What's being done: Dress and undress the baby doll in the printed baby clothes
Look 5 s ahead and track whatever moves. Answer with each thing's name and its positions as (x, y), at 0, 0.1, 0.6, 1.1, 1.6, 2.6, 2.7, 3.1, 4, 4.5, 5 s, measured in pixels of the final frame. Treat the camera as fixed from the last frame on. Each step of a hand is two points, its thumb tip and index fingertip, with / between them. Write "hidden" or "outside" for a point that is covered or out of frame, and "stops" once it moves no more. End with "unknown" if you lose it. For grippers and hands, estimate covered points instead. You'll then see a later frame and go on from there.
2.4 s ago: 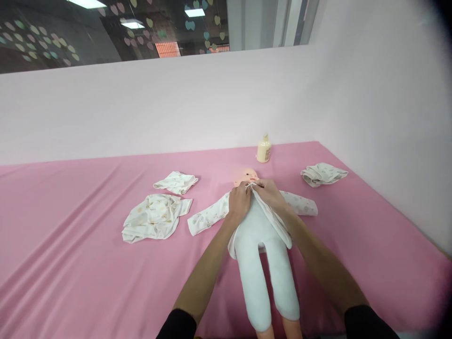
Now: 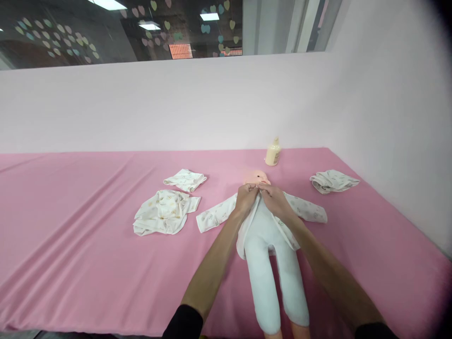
left hand: (259, 189)/(263, 190) (258, 189)/(260, 190) (258, 187)/(257, 193) (259, 187)/(260, 189) (248, 197)/(248, 199) (257, 198)/(257, 204) (260, 198)/(259, 204) (263, 199)/(264, 204) (262, 194)/(263, 200) (259, 192)/(261, 195) (262, 190)/(261, 198)
right hand: (264, 190)/(253, 193) (264, 190)/(253, 190) (264, 192)/(257, 185) (263, 193)/(253, 186) (274, 205)/(271, 203) (281, 201)/(277, 205) (283, 202)/(283, 208) (274, 199)/(281, 205) (268, 195)/(267, 204) (265, 193)/(264, 202) (265, 195)/(256, 192)

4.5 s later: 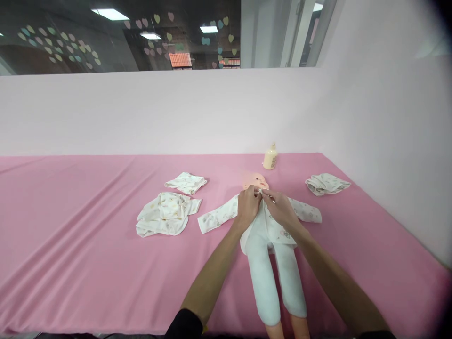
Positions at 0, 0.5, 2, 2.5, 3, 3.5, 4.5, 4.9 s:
left hand: (258, 193)/(260, 196) (261, 191)/(260, 198) (260, 192)/(259, 197) (263, 190)/(261, 198) (263, 191)/(263, 196) (255, 212)/(250, 215) (264, 217)/(267, 219) (270, 220)/(272, 224)
right hand: (264, 194)/(263, 203) (264, 195)/(255, 193) (265, 201)/(252, 195) (267, 201)/(258, 190) (266, 200)/(261, 187) (276, 212)/(272, 208) (284, 223)/(284, 230) (284, 224)/(278, 228)

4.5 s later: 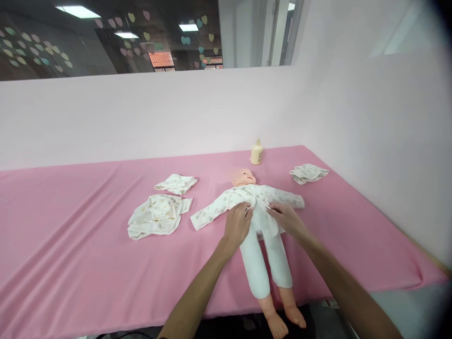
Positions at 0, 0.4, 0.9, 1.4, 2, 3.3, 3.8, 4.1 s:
left hand: (250, 207)/(253, 210) (256, 210)/(258, 213) (256, 212)/(259, 218) (255, 212)/(259, 217) (255, 211)/(258, 220) (257, 216)/(260, 209) (253, 216)/(257, 222) (254, 214)/(257, 221)
right hand: (268, 210)/(269, 217) (267, 211)/(263, 215) (263, 210)/(259, 213) (263, 218)/(257, 206) stops

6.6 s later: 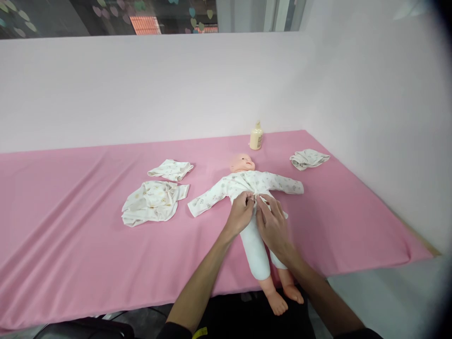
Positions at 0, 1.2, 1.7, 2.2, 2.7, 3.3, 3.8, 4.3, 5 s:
left hand: (254, 196)/(256, 201) (256, 204)/(260, 199) (253, 206)/(256, 200) (254, 206)/(255, 198) (255, 206)/(254, 198) (255, 208)/(255, 201) (255, 208)/(256, 201) (255, 208)/(255, 200) (260, 203)/(259, 206)
right hand: (261, 210)/(254, 195) (265, 210)/(257, 196) (265, 211)/(254, 197) (264, 212)/(252, 201) (262, 203)/(256, 201) (263, 207)/(254, 201) (263, 206)/(258, 202) (256, 202)/(263, 206) (261, 199)/(262, 202)

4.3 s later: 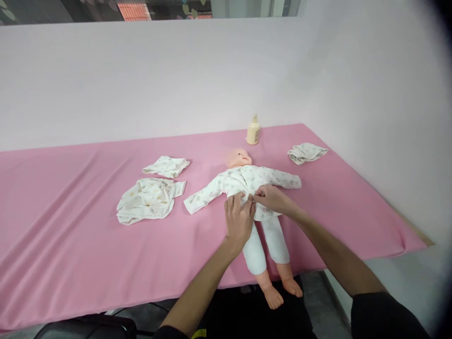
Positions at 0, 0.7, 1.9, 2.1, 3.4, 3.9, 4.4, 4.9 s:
left hand: (252, 204)/(252, 196) (257, 198)/(255, 201) (254, 196)/(247, 204) (253, 195)/(250, 203) (255, 193)/(253, 197) (255, 193)/(254, 195) stops
right hand: (253, 198)/(260, 202) (258, 195)/(259, 197) (256, 193)/(257, 188) stops

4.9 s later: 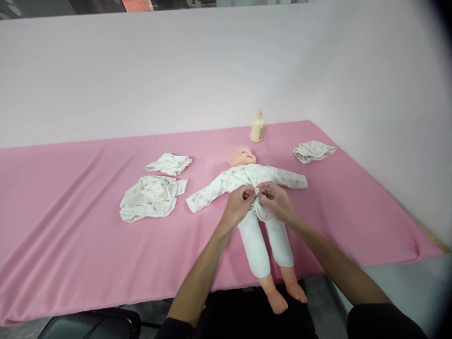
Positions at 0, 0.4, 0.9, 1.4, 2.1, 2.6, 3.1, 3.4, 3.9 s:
right hand: (259, 196)/(258, 189) (260, 194)/(265, 187) (262, 197)/(262, 195) (261, 197)/(261, 199) (261, 195)/(263, 194) (261, 192)/(267, 189) (260, 191)/(263, 191) (263, 191)/(263, 189) (265, 196)/(260, 194)

